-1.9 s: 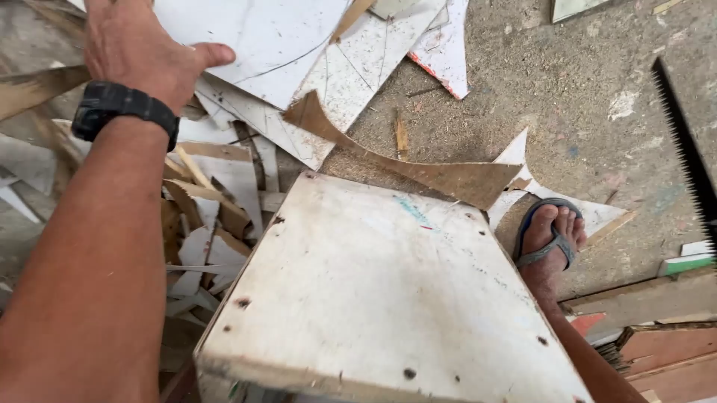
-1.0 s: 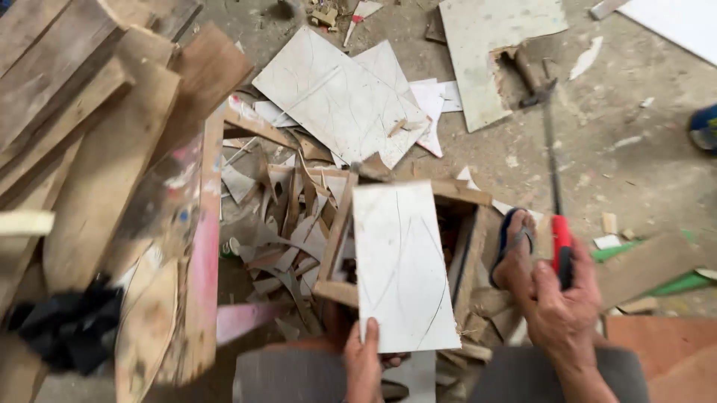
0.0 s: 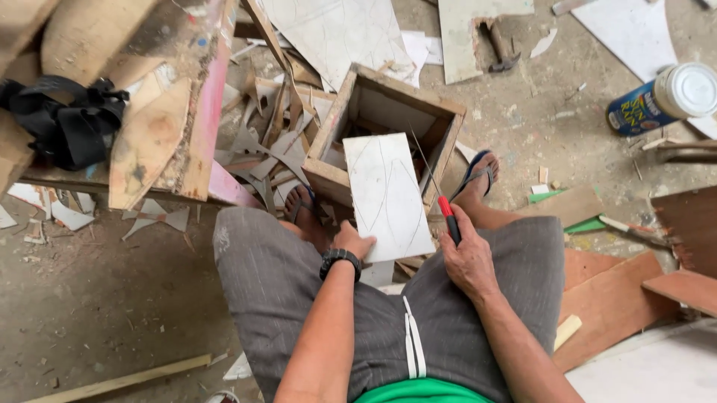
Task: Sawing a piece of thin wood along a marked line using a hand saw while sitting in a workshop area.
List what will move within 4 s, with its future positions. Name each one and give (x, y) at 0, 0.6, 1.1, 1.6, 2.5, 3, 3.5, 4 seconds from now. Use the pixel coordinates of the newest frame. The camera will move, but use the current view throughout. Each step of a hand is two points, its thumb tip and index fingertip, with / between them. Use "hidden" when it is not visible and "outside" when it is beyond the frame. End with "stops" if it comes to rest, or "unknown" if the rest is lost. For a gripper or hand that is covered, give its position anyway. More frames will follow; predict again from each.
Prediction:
white thin wood board with marked curves: (387, 197) (388, 210) (387, 211) (367, 212) (373, 210) stops
left hand: (372, 239)/(347, 228) (373, 251)/(366, 248) (367, 222)/(353, 221) (334, 215)/(335, 207) (342, 209)/(340, 211) (334, 206)/(337, 209) (321, 194)/(335, 203) (338, 204)/(340, 212)

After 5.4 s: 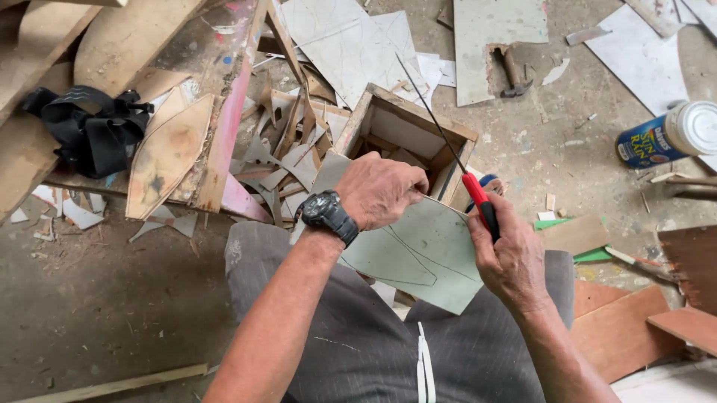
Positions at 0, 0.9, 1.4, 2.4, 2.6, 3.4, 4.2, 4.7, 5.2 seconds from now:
white thin wood board with marked curves: (398, 233) (351, 198) (372, 218) (368, 217) (374, 224) (369, 213) (370, 210) (368, 211) (360, 197)
hand saw with red and black handle: (462, 166) (447, 196) (430, 215) (430, 221) (431, 219) (434, 220) (436, 227) (442, 226) (444, 221)
left hand: (422, 197)/(412, 194) (379, 163)/(356, 179) (395, 182)/(382, 190) (393, 183)/(386, 188) (404, 190)/(398, 191) (396, 173)/(387, 176) (396, 179)/(391, 181) (404, 181)/(393, 188) (393, 164)/(383, 169)
right hand: (472, 219)/(483, 198) (452, 233)/(453, 224) (438, 244)/(443, 228) (441, 251)/(444, 235) (442, 247)/(443, 232) (447, 249)/(448, 235) (450, 260)/(454, 236) (454, 257)/(458, 238) (458, 252)/(462, 232)

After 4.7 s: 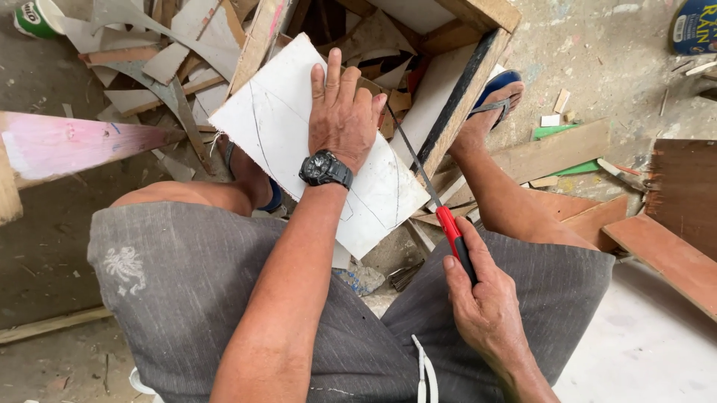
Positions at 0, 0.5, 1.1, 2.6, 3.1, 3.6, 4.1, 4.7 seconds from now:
white thin wood board with marked curves: (323, 147) (308, 123) (308, 118) (310, 128) (321, 124) (361, 112) (380, 165) (347, 177)
hand saw with red and black handle: (437, 201) (442, 194) (444, 191) (453, 193) (467, 183) (520, 180) (497, 174) (415, 187)
left hand: (382, 96)/(364, 105) (365, 61)/(348, 69) (380, 74)/(361, 83) (384, 70)/(367, 81) (389, 50)/(362, 66) (362, 7)/(324, 37) (362, 101)/(344, 124) (287, 174)/(300, 184)
right hand: (450, 262)/(458, 220) (459, 256)/(467, 214) (459, 255)/(468, 213) (467, 255)/(478, 214) (479, 248)/(493, 206) (514, 249)/(538, 204) (495, 238)/(514, 196) (436, 255)/(443, 204)

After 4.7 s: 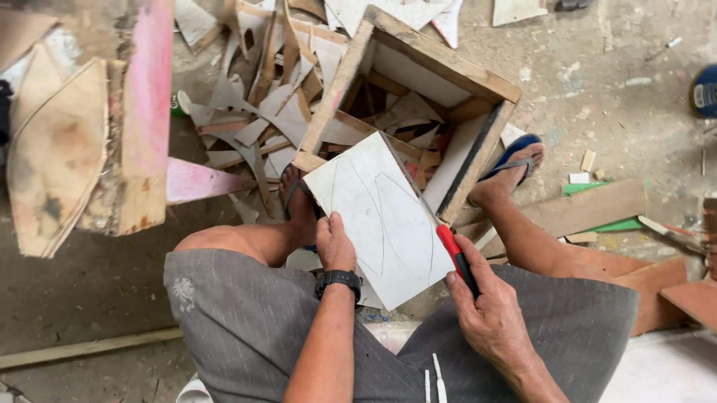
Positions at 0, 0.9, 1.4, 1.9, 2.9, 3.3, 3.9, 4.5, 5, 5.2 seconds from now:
white thin wood board with marked curves: (383, 219) (402, 225) (397, 227) (407, 219) (411, 217) (414, 209) stops
hand saw with red and black handle: (436, 219) (401, 223) (390, 215) (393, 197) (396, 187) (392, 200) (399, 206) (400, 210) (406, 212) (406, 214)
left hand: (334, 214)/(344, 224) (348, 192)/(329, 193) (343, 187)/(340, 187) (352, 178)/(352, 200) (351, 173)/(350, 190) (349, 171)/(352, 191) (348, 177)/(350, 196) (350, 175)/(351, 199) (353, 177)/(350, 205) (352, 177)/(350, 206)
right hand: (453, 275)/(460, 234) (423, 276)/(424, 235) (414, 262)/(413, 223) (418, 243)/(417, 205) (429, 229)/(421, 191) (424, 243)/(417, 204) (434, 248)/(420, 207) (438, 251)/(421, 210) (443, 256)/(426, 216) (443, 255)/(425, 216)

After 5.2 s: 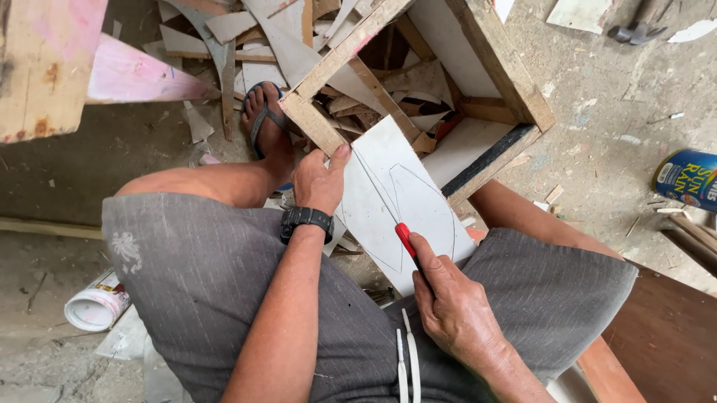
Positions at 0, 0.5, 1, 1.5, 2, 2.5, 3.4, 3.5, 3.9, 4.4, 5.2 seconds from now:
hand saw with red and black handle: (397, 221) (402, 221) (393, 216) (377, 184) (375, 184) (373, 180) (371, 180) (374, 182) (372, 185) (375, 168) (396, 197)
right hand: (419, 278)/(417, 232) (421, 274)/(414, 227) (413, 269)/(404, 220) (392, 237)/(386, 191) (394, 234)/(389, 191) (386, 233)/(382, 189) (386, 230)/(382, 184) (388, 235)/(382, 188) (387, 238)/(382, 192) (392, 223)/(391, 180) (414, 258)/(413, 213)

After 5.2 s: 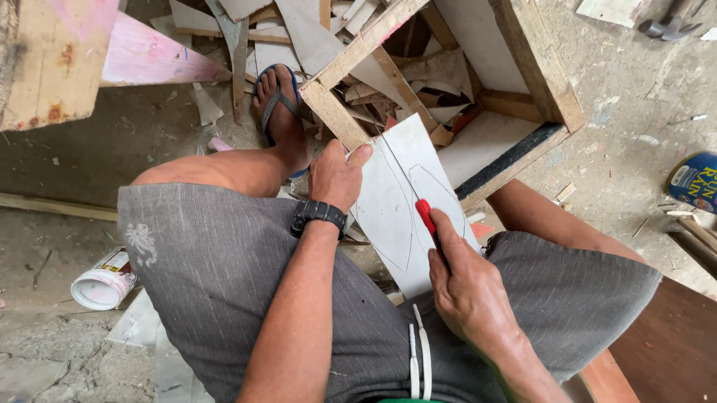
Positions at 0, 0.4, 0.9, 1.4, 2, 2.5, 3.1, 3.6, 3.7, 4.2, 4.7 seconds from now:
hand saw with red and black handle: (418, 197) (422, 220) (402, 191) (401, 191) (400, 188) (404, 189) (421, 222) (413, 206) (411, 194) (405, 198) (404, 195)
left hand: (367, 148)/(348, 162) (366, 147)/(347, 163) (365, 149)/(349, 163) (369, 147)/(348, 157) (363, 147)/(347, 164) (363, 148)/(345, 164) (361, 150)/(345, 164) (361, 148)/(343, 162) (365, 148)/(343, 159) (367, 154)/(344, 159) (375, 161)/(348, 170)
right hand: (435, 261)/(435, 214) (440, 283)/(440, 232) (415, 250)/(408, 201) (417, 246)/(412, 199) (416, 247)/(407, 199) (418, 242)/(409, 197) (438, 284)/(432, 235) (434, 263)/(421, 219) (425, 248)/(416, 204) (419, 251)/(413, 201) (421, 253)/(414, 201)

